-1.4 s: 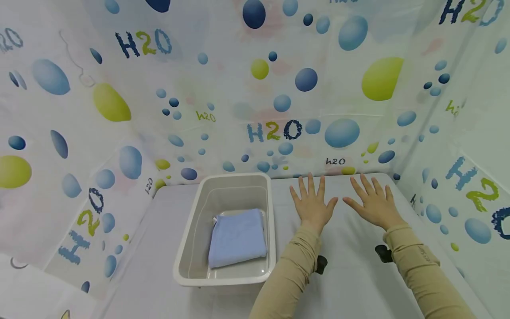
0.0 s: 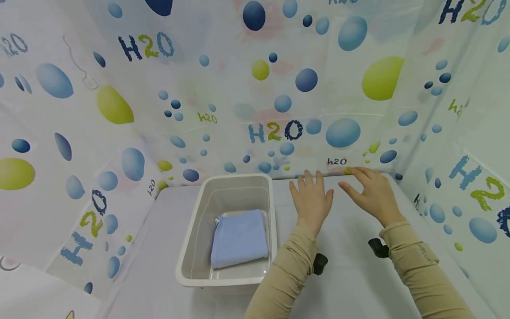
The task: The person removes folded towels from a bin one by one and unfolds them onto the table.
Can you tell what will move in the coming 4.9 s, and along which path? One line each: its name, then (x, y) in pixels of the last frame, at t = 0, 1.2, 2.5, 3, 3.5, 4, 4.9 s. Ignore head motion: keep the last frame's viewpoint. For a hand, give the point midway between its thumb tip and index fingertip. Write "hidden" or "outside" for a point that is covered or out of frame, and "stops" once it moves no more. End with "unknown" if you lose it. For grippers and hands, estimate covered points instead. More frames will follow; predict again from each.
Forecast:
left hand: (318, 180) (269, 187) (203, 208) (190, 223) stops
right hand: (338, 178) (296, 179) (231, 185) (207, 187) (200, 187) (202, 190) (204, 208)

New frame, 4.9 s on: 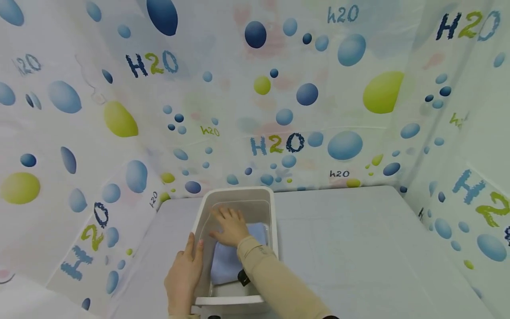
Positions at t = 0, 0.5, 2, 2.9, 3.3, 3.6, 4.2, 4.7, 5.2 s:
light blue towel: (234, 255) (234, 255) (234, 255) (234, 255) (234, 255) (234, 255) (234, 255) (234, 255) (242, 240)

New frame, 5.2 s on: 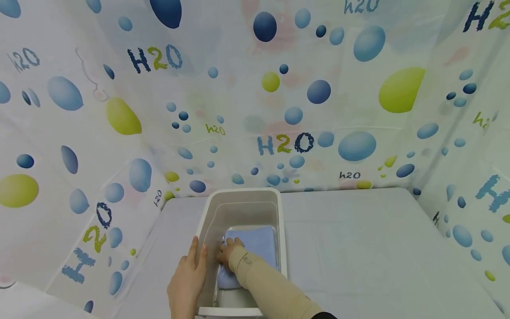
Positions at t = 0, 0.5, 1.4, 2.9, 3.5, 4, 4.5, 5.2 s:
light blue towel: (249, 253) (248, 252) (242, 250) (220, 221) (228, 223) (232, 225) (249, 219) (279, 225)
left hand: (194, 241) (195, 241) (195, 242) (200, 243) (197, 245) (188, 237) (197, 223) (215, 214)
right hand: (218, 265) (221, 262) (221, 241) (213, 210) (239, 206) (255, 202) (278, 192) (305, 194)

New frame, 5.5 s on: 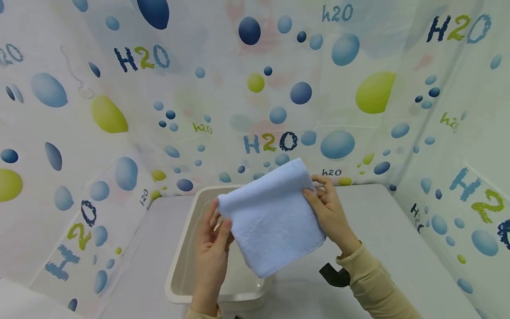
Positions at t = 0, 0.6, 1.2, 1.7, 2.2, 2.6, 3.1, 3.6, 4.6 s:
light blue towel: (274, 218) (304, 216) (330, 228) (333, 240) (323, 244) (318, 245) stops
left hand: (218, 209) (265, 210) (298, 220) (305, 235) (296, 243) (291, 243) (288, 245) (289, 244) (296, 243)
right hand: (300, 184) (328, 189) (349, 204) (347, 221) (333, 230) (326, 233) (322, 235) (321, 238) (319, 229)

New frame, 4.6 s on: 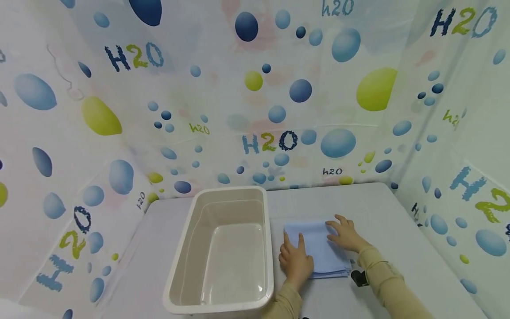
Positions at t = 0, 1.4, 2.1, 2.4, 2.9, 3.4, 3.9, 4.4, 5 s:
light blue towel: (317, 249) (314, 248) (317, 247) (315, 243) (315, 235) stops
left hand: (298, 245) (332, 284) (318, 272) (310, 265) (300, 255) (291, 249) (289, 254) (289, 256) (285, 254)
right hand: (321, 230) (306, 230) (317, 230) (322, 231) (325, 235) (324, 239) (317, 238) (289, 233) (285, 241)

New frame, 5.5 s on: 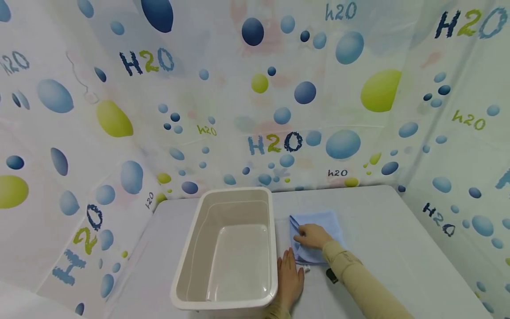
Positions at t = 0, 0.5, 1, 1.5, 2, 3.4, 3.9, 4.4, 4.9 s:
light blue towel: (317, 237) (316, 236) (320, 238) (330, 237) (340, 236) (346, 237) stops
left hand: (291, 258) (293, 259) (296, 260) (296, 260) (295, 260) (295, 260) (305, 263) (331, 274) (333, 272)
right hand: (293, 239) (299, 245) (319, 237) (348, 227) (372, 227) (384, 235) (357, 222) (336, 223) (334, 224)

